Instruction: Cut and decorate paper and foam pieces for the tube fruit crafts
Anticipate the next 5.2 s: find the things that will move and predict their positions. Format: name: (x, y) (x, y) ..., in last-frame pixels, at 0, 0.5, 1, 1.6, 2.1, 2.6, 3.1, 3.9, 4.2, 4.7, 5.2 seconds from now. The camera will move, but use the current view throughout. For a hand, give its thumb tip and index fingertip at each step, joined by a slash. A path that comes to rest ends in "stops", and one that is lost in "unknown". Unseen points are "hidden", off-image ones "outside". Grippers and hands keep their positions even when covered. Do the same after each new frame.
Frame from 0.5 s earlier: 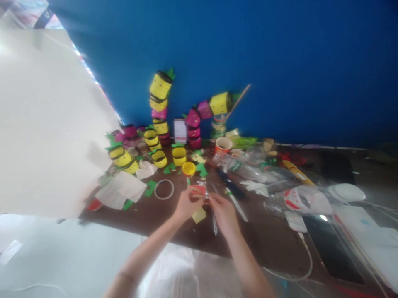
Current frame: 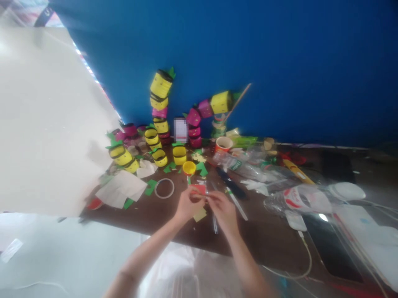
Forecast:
left hand: (206, 200)/(200, 196) (207, 202)/(209, 200) (205, 202)/(209, 202) (205, 203)/(209, 202) (205, 204)/(209, 205) (210, 203)/(210, 205) (209, 208)/(210, 211) (204, 203)/(205, 202) (204, 203)/(205, 203) (205, 203)/(205, 203) (206, 206)/(208, 207)
right hand: (209, 198)/(207, 196) (211, 200)/(208, 200) (211, 202)/(208, 199) (211, 203)/(205, 198) (213, 200)/(209, 200) (226, 196)/(221, 192) (213, 208)/(210, 207) (210, 201)/(207, 202) (210, 201)/(208, 202) (209, 203)/(208, 201) (212, 206)/(210, 205)

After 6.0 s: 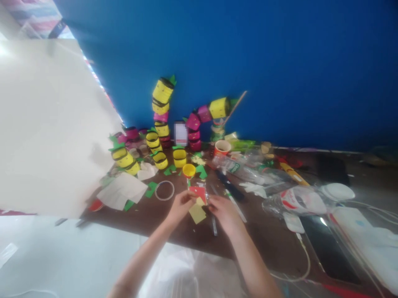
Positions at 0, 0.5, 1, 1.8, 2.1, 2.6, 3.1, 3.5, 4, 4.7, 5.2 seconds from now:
yellow pineapple tube craft: (180, 158) (180, 158) (182, 156) (198, 166) (199, 167) (198, 168) (198, 168) (198, 171) (198, 173) (184, 146) (181, 156)
left hand: (196, 199)/(197, 198) (182, 164)/(169, 149) (184, 161)/(173, 141) (200, 174)/(180, 141) (202, 175)/(181, 141) (202, 175)/(181, 142) (203, 175)/(180, 143) (201, 175)/(180, 146) (201, 175)/(183, 147) (189, 153)/(175, 132) (185, 160)/(173, 144)

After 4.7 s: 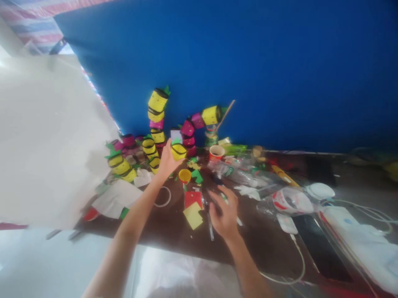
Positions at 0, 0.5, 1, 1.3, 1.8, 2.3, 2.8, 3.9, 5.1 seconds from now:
yellow pineapple tube craft: (178, 151) (176, 162) stops
left hand: (184, 159)/(170, 139) (181, 166)/(168, 150) (156, 161)/(167, 157) (174, 178)/(169, 172) (180, 193)/(177, 187) (183, 200)/(181, 197) (183, 197)/(185, 197) (193, 199)/(197, 197) (192, 200)/(196, 198)
right hand: (214, 203)/(211, 192) (213, 210)/(210, 200) (212, 207)/(207, 201) (211, 204)/(207, 200) (196, 196)/(193, 195) (193, 194)/(192, 196) (199, 193)/(197, 193) (200, 197)/(195, 188) (198, 198)/(191, 194)

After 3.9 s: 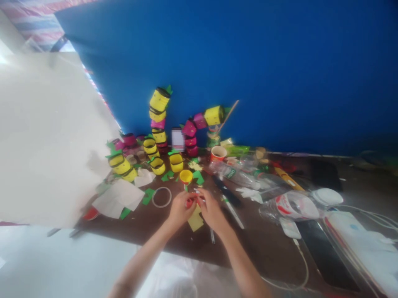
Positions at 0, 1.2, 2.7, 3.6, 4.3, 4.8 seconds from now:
right hand: (201, 199)/(196, 190) (199, 200)/(192, 196) (199, 202)/(194, 199) (199, 203)/(193, 202) (199, 203)/(195, 202) (203, 200)/(201, 201)

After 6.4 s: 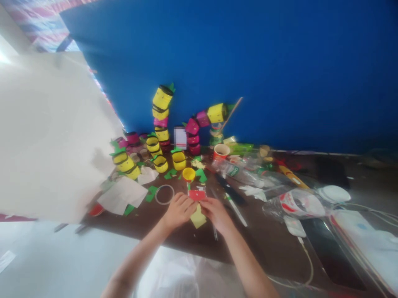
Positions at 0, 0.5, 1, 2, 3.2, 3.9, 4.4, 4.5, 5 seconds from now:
yellow pineapple tube craft: (178, 161) (178, 161) (178, 161) (178, 152) (199, 168) stops
left hand: (193, 205)/(197, 204) (193, 205)/(197, 203) (174, 167)/(171, 156) (171, 147)/(174, 141) (182, 168)/(176, 169) (181, 169)/(175, 170) (181, 169)/(175, 170) stops
right hand: (200, 201)/(198, 203) (200, 200)/(200, 203) (206, 200)/(206, 203) (211, 198)/(210, 201) (204, 176)/(203, 177) (202, 177)/(201, 178) (204, 178)/(204, 177) (204, 181)/(203, 177) (201, 189)/(198, 177)

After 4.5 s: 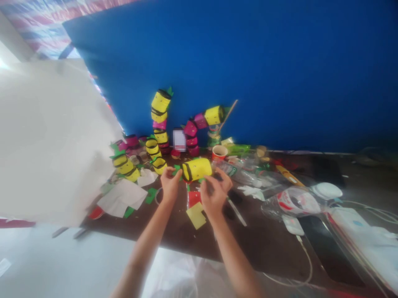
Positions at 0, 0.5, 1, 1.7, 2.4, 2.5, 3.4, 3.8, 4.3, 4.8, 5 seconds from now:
yellow pineapple tube craft: (197, 170) (199, 170) (199, 171) (177, 158) (178, 162) stops
pale yellow paper sheet: (197, 215) (197, 215) (197, 215) (197, 215) (197, 215) (197, 215) (203, 203) (204, 198) (200, 198) stops
clear pen with black grip: (216, 228) (216, 228) (216, 228) (216, 228) (216, 228) (216, 228) (217, 198) (206, 195) (200, 194) (205, 193) (205, 190)
left hand: (180, 170)/(175, 171) (183, 171)/(177, 172) (182, 172)/(176, 173) (175, 149)/(179, 142) (175, 145)/(178, 142) (171, 150)/(176, 151) (199, 217)/(202, 204) (199, 219)/(202, 203) (196, 215)/(199, 204) stops
right hand: (203, 181)/(202, 177) (199, 189)/(197, 177) (201, 191)/(198, 177) (222, 208)/(219, 200) (223, 213)/(223, 214) (217, 216)/(220, 221) (221, 192)/(219, 189) (214, 192)/(212, 185) (206, 196)/(203, 195) (214, 193)/(210, 190) (215, 192)/(211, 189)

